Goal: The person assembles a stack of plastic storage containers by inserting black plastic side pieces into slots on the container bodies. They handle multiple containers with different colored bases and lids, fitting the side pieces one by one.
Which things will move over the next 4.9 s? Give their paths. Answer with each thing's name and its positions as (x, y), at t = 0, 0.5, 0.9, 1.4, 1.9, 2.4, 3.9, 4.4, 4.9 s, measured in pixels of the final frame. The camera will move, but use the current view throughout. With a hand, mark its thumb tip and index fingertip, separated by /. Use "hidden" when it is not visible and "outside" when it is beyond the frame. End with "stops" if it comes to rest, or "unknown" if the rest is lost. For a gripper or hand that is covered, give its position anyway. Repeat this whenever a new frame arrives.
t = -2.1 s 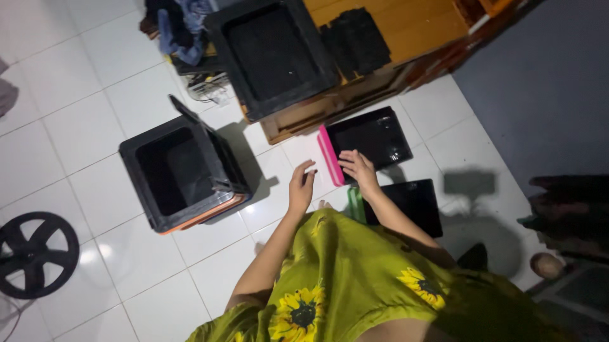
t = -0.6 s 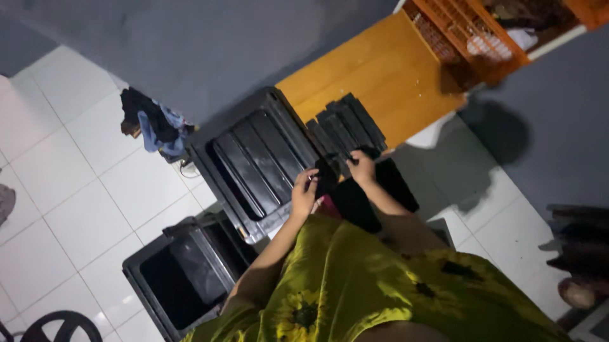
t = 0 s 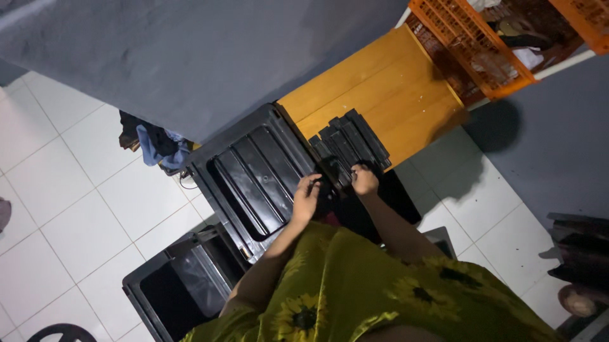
black plastic side piece: (339, 158) (329, 160) (313, 181) (309, 200) (315, 244) (311, 300) outside outside outside
left hand: (318, 183)/(319, 176) (317, 187)/(317, 179) (308, 187)/(305, 177) (320, 213)/(312, 198) (321, 248)/(317, 235) (308, 294)/(309, 283) outside outside outside
right hand: (351, 171)/(351, 165) (345, 178)/(343, 171) (332, 204)/(330, 196) (329, 229)/(328, 219) (348, 270)/(337, 264) (345, 330)/(323, 340) outside outside outside

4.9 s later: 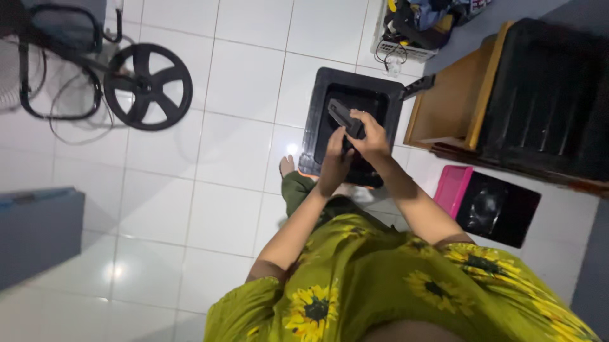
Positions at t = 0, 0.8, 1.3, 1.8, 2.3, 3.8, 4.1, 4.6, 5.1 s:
black plastic side piece: (345, 119) (336, 89) (331, 86) (326, 73) (324, 78) (325, 80) (337, 80) stops
left hand: (352, 151)/(344, 129) (331, 142)/(329, 123) (330, 112)/(324, 93) (333, 89)/(331, 81) (327, 99)/(329, 93) (330, 96)/(321, 78) (322, 128)/(318, 113) (336, 154)/(333, 135) (366, 177)/(364, 158)
right hand: (346, 134)/(353, 116) (336, 100)/(342, 82) (330, 81)/(337, 75) (330, 52)/(330, 60) (329, 69)/(331, 60) (337, 59)/(333, 58) (342, 112)/(341, 107) (387, 143)/(385, 136) (422, 171)/(418, 163)

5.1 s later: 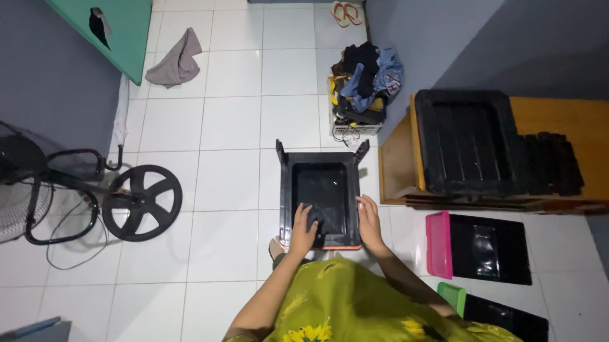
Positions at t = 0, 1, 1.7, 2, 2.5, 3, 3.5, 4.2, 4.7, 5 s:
black plastic side piece: hidden hidden hidden hidden hidden hidden (583, 188) (582, 195) (590, 189) (600, 177)
left hand: (316, 223)/(310, 206) (332, 264)/(324, 246) (387, 285)/(386, 265) (432, 287)/(432, 268) (498, 284)/(500, 265) (517, 257)/(524, 239) (548, 219)/(553, 203) (554, 205)/(558, 190) (552, 204)/(557, 189) (565, 204)/(570, 185)
right hand: (362, 206)/(358, 200) (375, 251)/(371, 241) (436, 294)/(434, 283) (482, 298)/(480, 287) (552, 304)/(549, 294) (578, 268)/(579, 260) (567, 227)/(581, 222) (560, 216)/(587, 210) (568, 211)/(591, 206) (579, 206)/(603, 201)

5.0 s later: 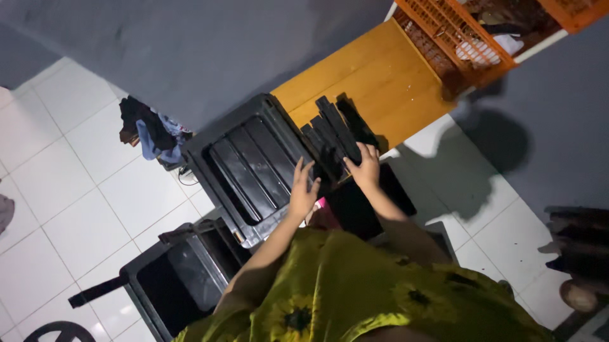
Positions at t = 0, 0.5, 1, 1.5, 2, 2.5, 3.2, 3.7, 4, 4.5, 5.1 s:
black plastic side piece: (339, 129) (314, 183) (302, 244) (307, 297) outside outside outside outside outside outside outside
left hand: (319, 180)/(312, 162) (297, 183)/(290, 168) (279, 235)/(250, 215) (275, 299)/(243, 285) outside outside outside outside outside outside outside
right hand: (346, 159)/(358, 144) (340, 207)/(336, 191) (339, 243)/(328, 251) (353, 300)/(338, 276) (296, 337)/(282, 329) outside outside outside outside/(156, 337) (160, 335)/(163, 324) (169, 335)/(174, 321)

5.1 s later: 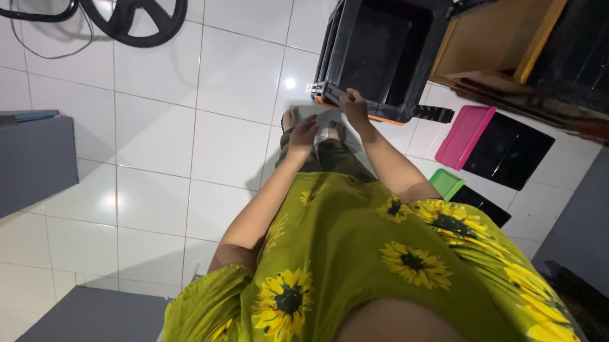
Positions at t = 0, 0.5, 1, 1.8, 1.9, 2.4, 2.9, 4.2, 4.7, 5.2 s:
black plastic side piece: (333, 94) (322, 87) (347, 76) (343, 58) (344, 59) (374, 86) (454, 146) outside outside hidden
left hand: (316, 126)/(315, 116) (329, 120)/(326, 105) (338, 101)/(341, 86) (337, 104)/(338, 78) (338, 101)/(338, 78) (346, 112)/(355, 88) (377, 131)/(384, 119) (454, 235)/(467, 231) (456, 251)/(471, 250) (450, 238)/(458, 236)
right hand: (341, 92)/(346, 84) (331, 87)/(333, 81) (333, 93)/(337, 84) (327, 86)/(330, 84) (328, 87)/(331, 85) (336, 101)/(348, 89) (385, 143)/(385, 135) (456, 241)/(458, 234) (445, 258)/(445, 250) (451, 256)/(442, 249)

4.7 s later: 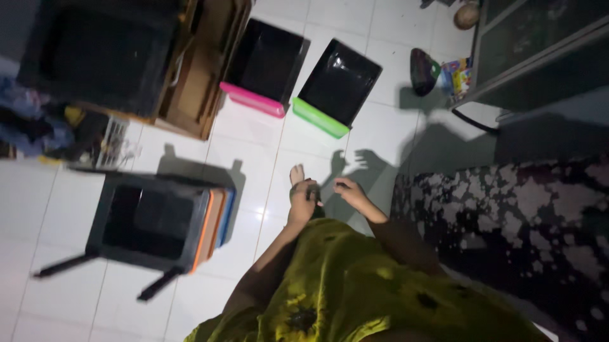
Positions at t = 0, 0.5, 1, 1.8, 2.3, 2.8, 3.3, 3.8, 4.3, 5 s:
black drawer with green front: (337, 87) (337, 87) (337, 87) (337, 87) (376, 124) (372, 129) (367, 126) (355, 123) (311, 128) (276, 138)
left hand: (312, 191)/(312, 179) (309, 182)/(311, 171) (323, 192)/(325, 182) (342, 164)/(342, 155) (351, 162)/(352, 153) (348, 162)/(340, 153) (330, 151)/(317, 147) (314, 156)/(305, 152) (276, 181)/(264, 176) (239, 205)/(229, 199)
right hand: (333, 186)/(330, 178) (337, 174)/(333, 175) (339, 192)/(334, 195) (354, 183)/(364, 173) (365, 166)/(368, 168) (379, 169)/(375, 173) (381, 169)/(378, 177) (385, 169)/(375, 170) (356, 168)/(357, 172) (335, 154)/(340, 144)

